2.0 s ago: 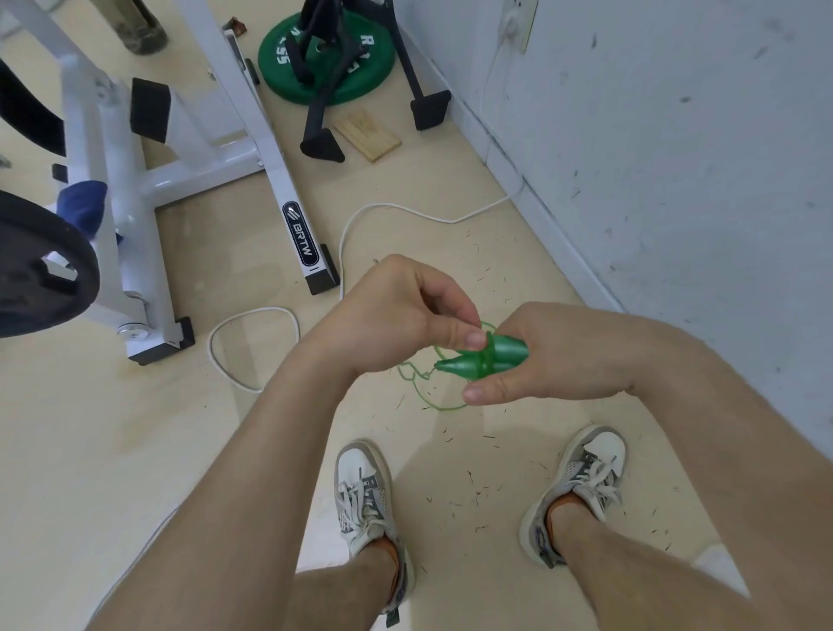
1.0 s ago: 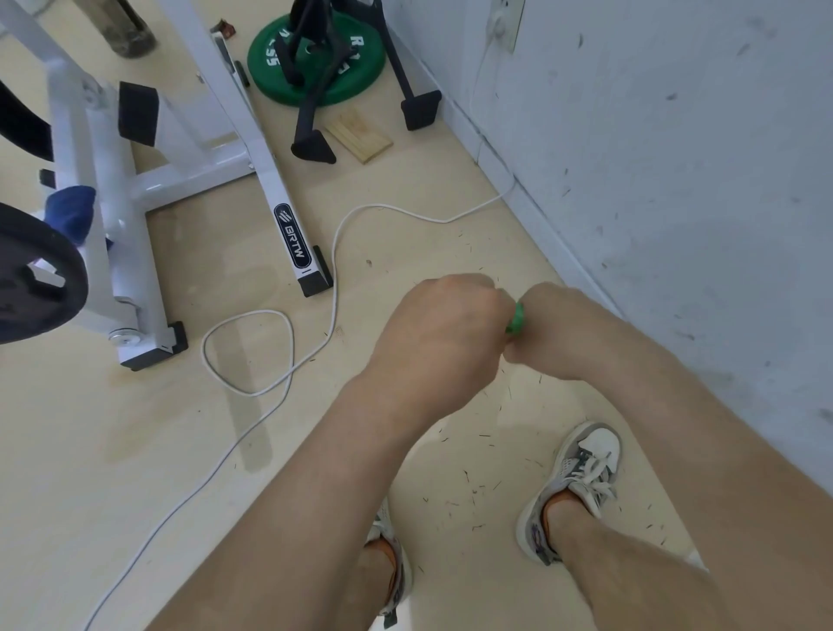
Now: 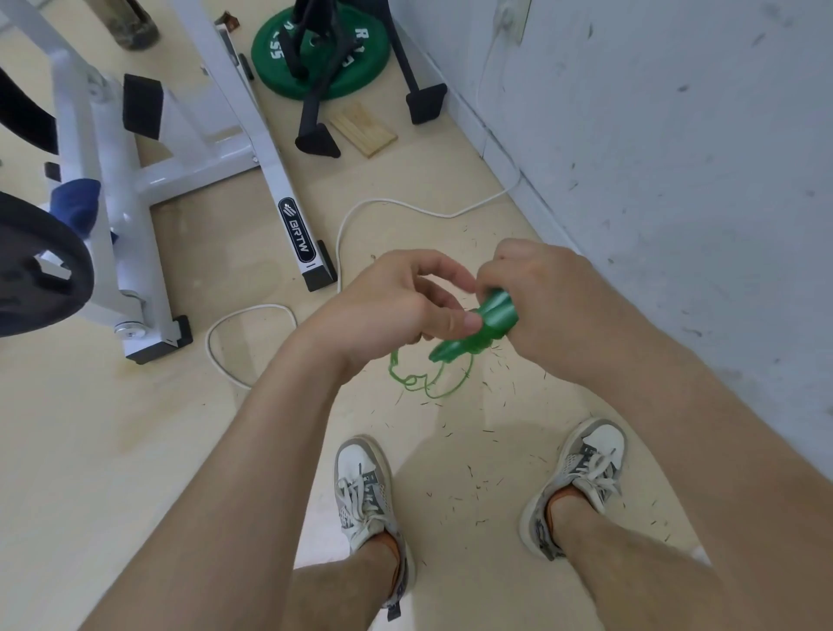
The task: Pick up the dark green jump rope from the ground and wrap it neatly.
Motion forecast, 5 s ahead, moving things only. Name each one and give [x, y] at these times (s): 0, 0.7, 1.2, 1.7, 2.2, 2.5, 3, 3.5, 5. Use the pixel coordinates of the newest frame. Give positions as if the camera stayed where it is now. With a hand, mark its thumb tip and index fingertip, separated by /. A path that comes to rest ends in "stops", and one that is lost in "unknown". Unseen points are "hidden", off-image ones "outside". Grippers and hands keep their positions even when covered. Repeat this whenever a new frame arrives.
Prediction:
dark green jump rope: [484, 327] [492, 242] [491, 391] [499, 319] [505, 267] [503, 264] [498, 408] [497, 323] [502, 311]
left hand: [476, 336]/[478, 307] [475, 258]/[491, 262] [458, 371]/[476, 375] [476, 275]/[491, 252] [487, 291]/[489, 275] [490, 267]/[469, 303] [461, 390]/[468, 397] [469, 281]/[485, 303] [485, 268]/[481, 258]
right hand: [510, 306]/[486, 309] [509, 212]/[483, 251] [464, 381]/[498, 375] [488, 289]/[479, 306] [503, 220]/[490, 267] [497, 228]/[497, 268] [466, 407]/[507, 386] [476, 283]/[509, 308] [497, 279]/[493, 311]

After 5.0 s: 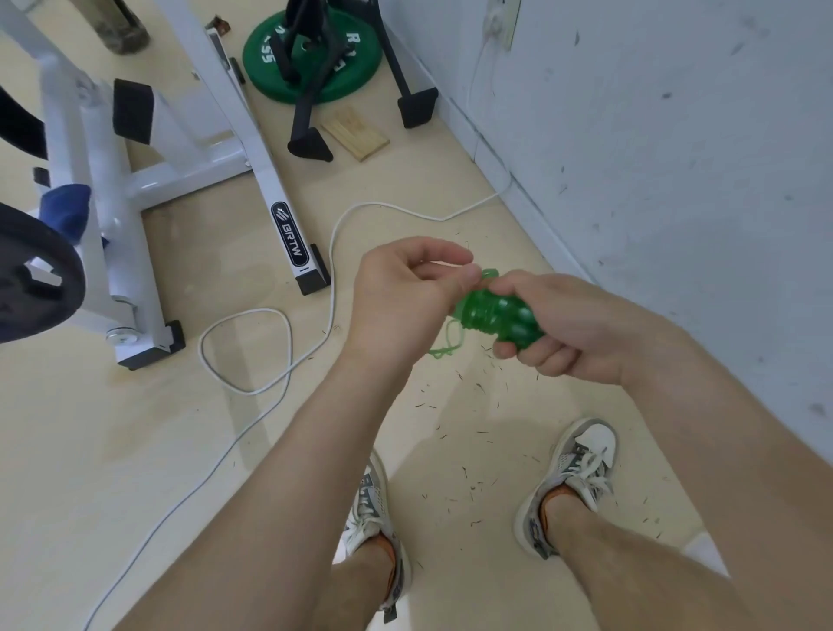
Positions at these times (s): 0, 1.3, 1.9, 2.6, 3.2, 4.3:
dark green jump rope: [492, 315] [498, 340] [498, 268] [505, 334] [523, 264] [520, 295]
left hand: [475, 273]/[471, 263] [480, 310]/[490, 308] [494, 296]/[499, 262] [492, 320]/[491, 317] [475, 274]/[494, 288] [475, 295]/[487, 302]
right hand: [487, 283]/[484, 315] [481, 283]/[509, 322] [468, 268]/[455, 257] [491, 370]/[475, 332] [511, 301]/[497, 244] [490, 321]/[500, 284]

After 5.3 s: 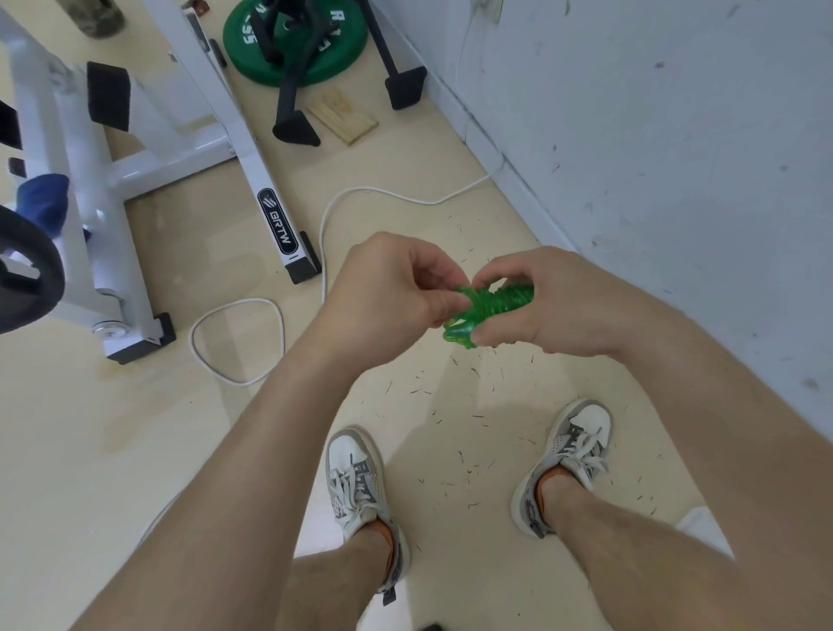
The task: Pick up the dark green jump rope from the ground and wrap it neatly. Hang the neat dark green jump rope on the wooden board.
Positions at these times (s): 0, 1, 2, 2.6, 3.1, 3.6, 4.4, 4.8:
dark green jump rope: [495, 306] [496, 306] [531, 265] [496, 297] hidden hidden hidden hidden
left hand: [460, 306]/[463, 297] [461, 315]/[466, 310] [414, 284]/[423, 269] [506, 255]/[519, 254] unknown
right hand: [465, 338]/[463, 300] [464, 336]/[467, 301] [518, 301]/[500, 245] [471, 329]/[472, 262] unknown

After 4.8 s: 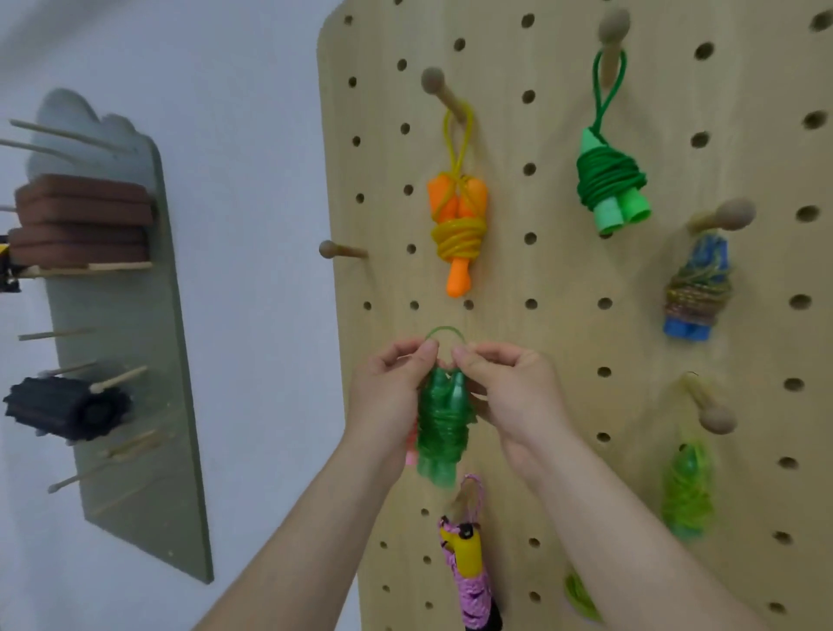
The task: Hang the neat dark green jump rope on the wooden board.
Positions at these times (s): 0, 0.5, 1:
dark green jump rope: [444, 419] [337, 301] [349, 302]
left hand: [436, 346]/[436, 346] [325, 245]/[328, 240] [341, 260]/[349, 256]
right hand: [448, 352]/[451, 354] [347, 250]/[354, 249] [362, 260]/[365, 260]

